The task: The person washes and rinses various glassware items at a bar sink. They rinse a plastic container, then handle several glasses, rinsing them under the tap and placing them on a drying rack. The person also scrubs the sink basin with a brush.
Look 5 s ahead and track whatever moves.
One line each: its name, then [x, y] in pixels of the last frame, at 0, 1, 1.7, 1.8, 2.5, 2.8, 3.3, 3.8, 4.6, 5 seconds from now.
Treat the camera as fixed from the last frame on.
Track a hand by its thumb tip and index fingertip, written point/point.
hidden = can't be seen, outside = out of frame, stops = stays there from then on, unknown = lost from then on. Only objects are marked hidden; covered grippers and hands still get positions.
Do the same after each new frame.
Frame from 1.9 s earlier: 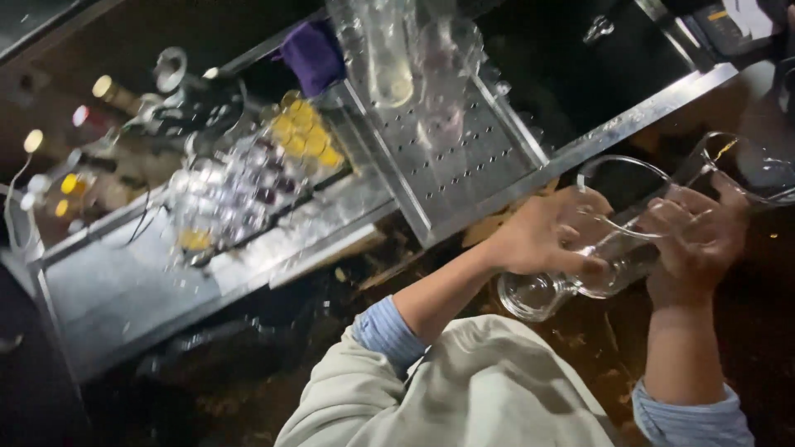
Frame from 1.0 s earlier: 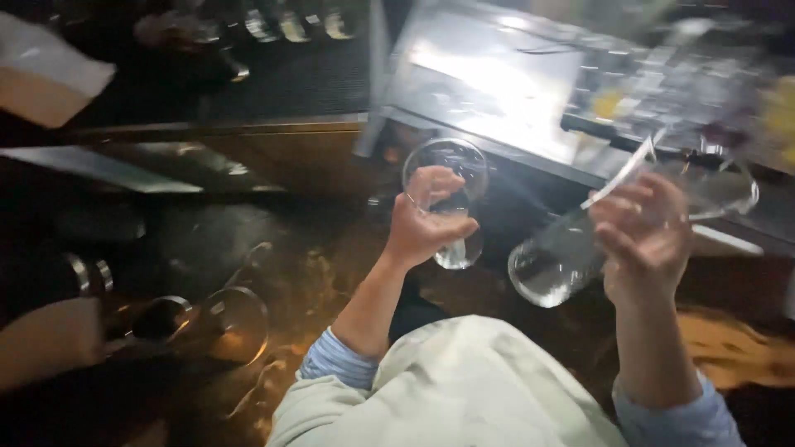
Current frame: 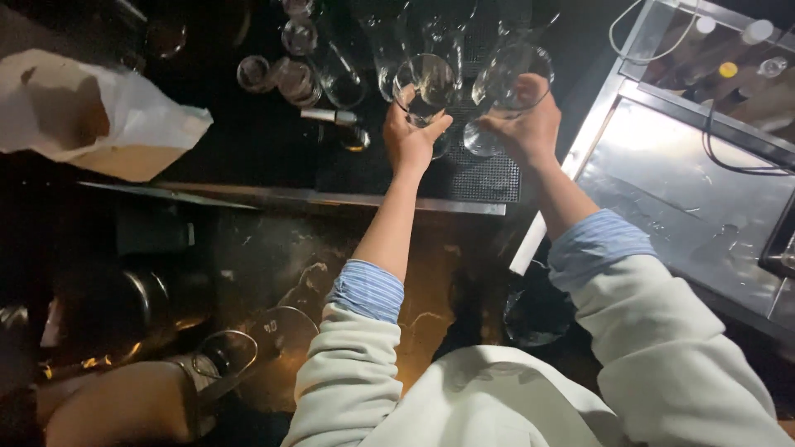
tall clear flared beer glass: [422, 102] [761, 301] hidden hidden hidden hidden hidden hidden hidden hidden
tall clear flared beer glass: [499, 107] [794, 272] hidden hidden hidden hidden hidden hidden hidden hidden
left hand: [445, 118]/[413, 87] outside outside outside outside outside outside outside outside outside
right hand: [478, 117]/[514, 81] outside outside outside outside outside outside outside outside outside

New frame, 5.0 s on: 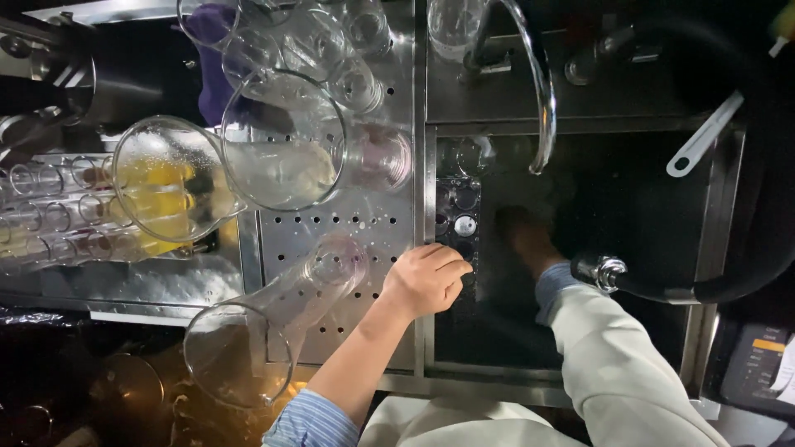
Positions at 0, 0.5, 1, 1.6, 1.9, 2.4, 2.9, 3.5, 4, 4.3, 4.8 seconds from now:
right hand: [503, 217]/[505, 222] [499, 216]/[500, 214] [498, 221]/[498, 219] [503, 216]/[503, 223] [501, 224]/[503, 222] [500, 214]/[501, 224] [501, 222]/[500, 229] [499, 217]/[499, 224] [502, 227]/[503, 230] [511, 237]/[516, 239] [494, 234]/[503, 232]

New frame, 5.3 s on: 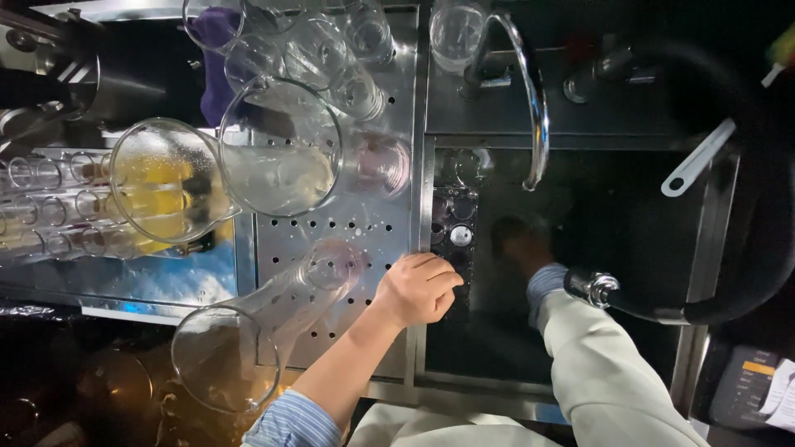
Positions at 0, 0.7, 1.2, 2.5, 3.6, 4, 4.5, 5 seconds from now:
right hand: [502, 245]/[503, 239] [505, 238]/[507, 240] [502, 239]/[502, 241] [496, 250]/[497, 234] [504, 247]/[504, 237] [501, 252]/[500, 234] [494, 225]/[495, 235] [498, 232]/[497, 241]

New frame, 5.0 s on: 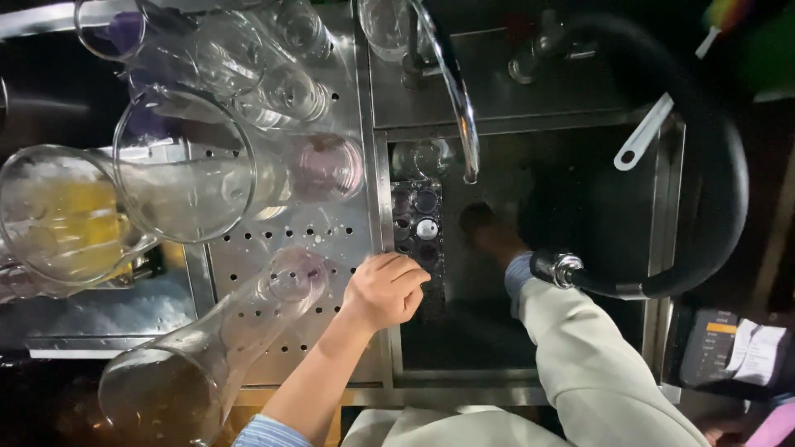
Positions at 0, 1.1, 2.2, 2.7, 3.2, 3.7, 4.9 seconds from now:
right hand: [466, 219]/[467, 228] [479, 232]/[482, 233] [466, 213]/[465, 227] [465, 215]/[468, 227] [467, 222]/[469, 227] [464, 217]/[467, 222] [470, 230]/[474, 240]

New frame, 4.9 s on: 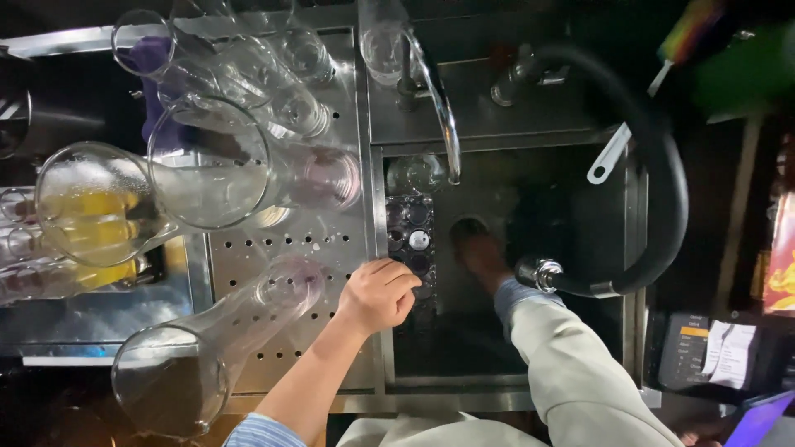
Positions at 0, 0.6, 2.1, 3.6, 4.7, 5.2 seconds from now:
right hand: [461, 243]/[465, 253] [465, 244]/[467, 253] [458, 231]/[456, 239] [462, 241]/[463, 246] [467, 239]/[467, 250] [462, 229]/[461, 241]

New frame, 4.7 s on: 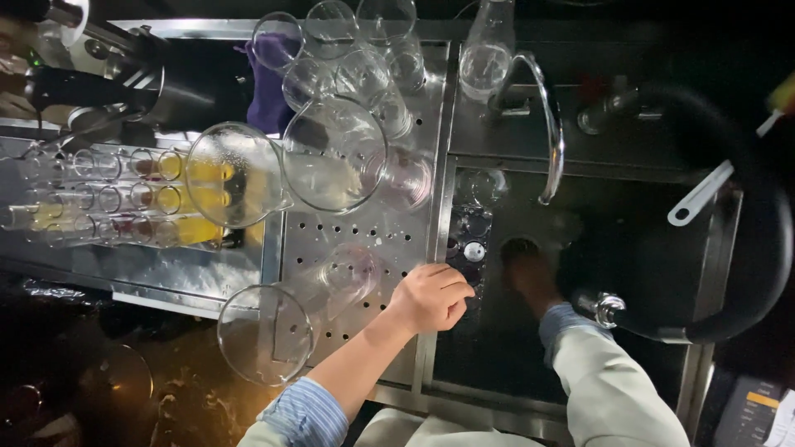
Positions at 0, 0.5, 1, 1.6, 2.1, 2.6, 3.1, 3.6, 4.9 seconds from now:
right hand: [517, 260]/[515, 271] [515, 249]/[511, 261] [515, 256]/[513, 264] [514, 256]/[515, 264] [513, 254]/[514, 259] [514, 252]/[517, 255] [510, 243]/[512, 258] [514, 257]/[520, 260] [514, 256]/[513, 258]

